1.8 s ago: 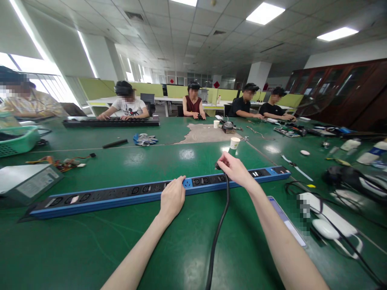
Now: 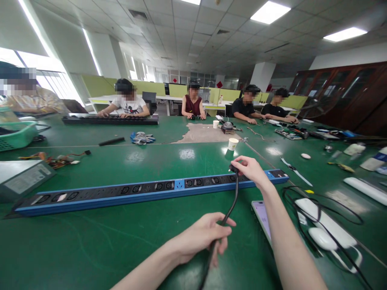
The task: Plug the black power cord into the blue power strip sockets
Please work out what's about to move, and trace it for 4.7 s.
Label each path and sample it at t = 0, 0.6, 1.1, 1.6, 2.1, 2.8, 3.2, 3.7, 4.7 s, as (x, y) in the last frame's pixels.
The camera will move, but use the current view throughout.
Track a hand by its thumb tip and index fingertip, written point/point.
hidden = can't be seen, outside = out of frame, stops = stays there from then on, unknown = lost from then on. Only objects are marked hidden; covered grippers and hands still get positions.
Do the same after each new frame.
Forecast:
black power cord: (226, 219) (186, 202) (191, 207) (191, 207) (194, 206) (209, 204) (201, 206) (205, 207) (205, 207)
right hand: (233, 163)/(233, 164) (229, 167)/(233, 170) (225, 169)/(229, 172) (222, 170)/(226, 170) (225, 165)/(228, 170) (246, 166)/(249, 170) (247, 166)/(246, 165) (247, 175)/(248, 170) (241, 178)/(242, 175)

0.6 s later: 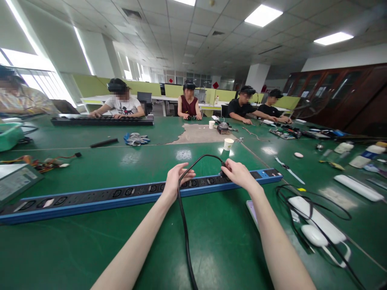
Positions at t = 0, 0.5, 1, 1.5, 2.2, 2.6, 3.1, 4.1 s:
black power cord: (181, 203) (186, 208) (186, 208) (189, 207) (204, 205) (196, 207) (200, 208) (201, 208)
right hand: (224, 168)/(227, 170) (220, 169)/(224, 172) (217, 170)/(221, 171) (220, 166)/(223, 170) (241, 166)/(243, 170) (241, 166)/(241, 165) (242, 175)/(242, 170) (235, 177)/(237, 175)

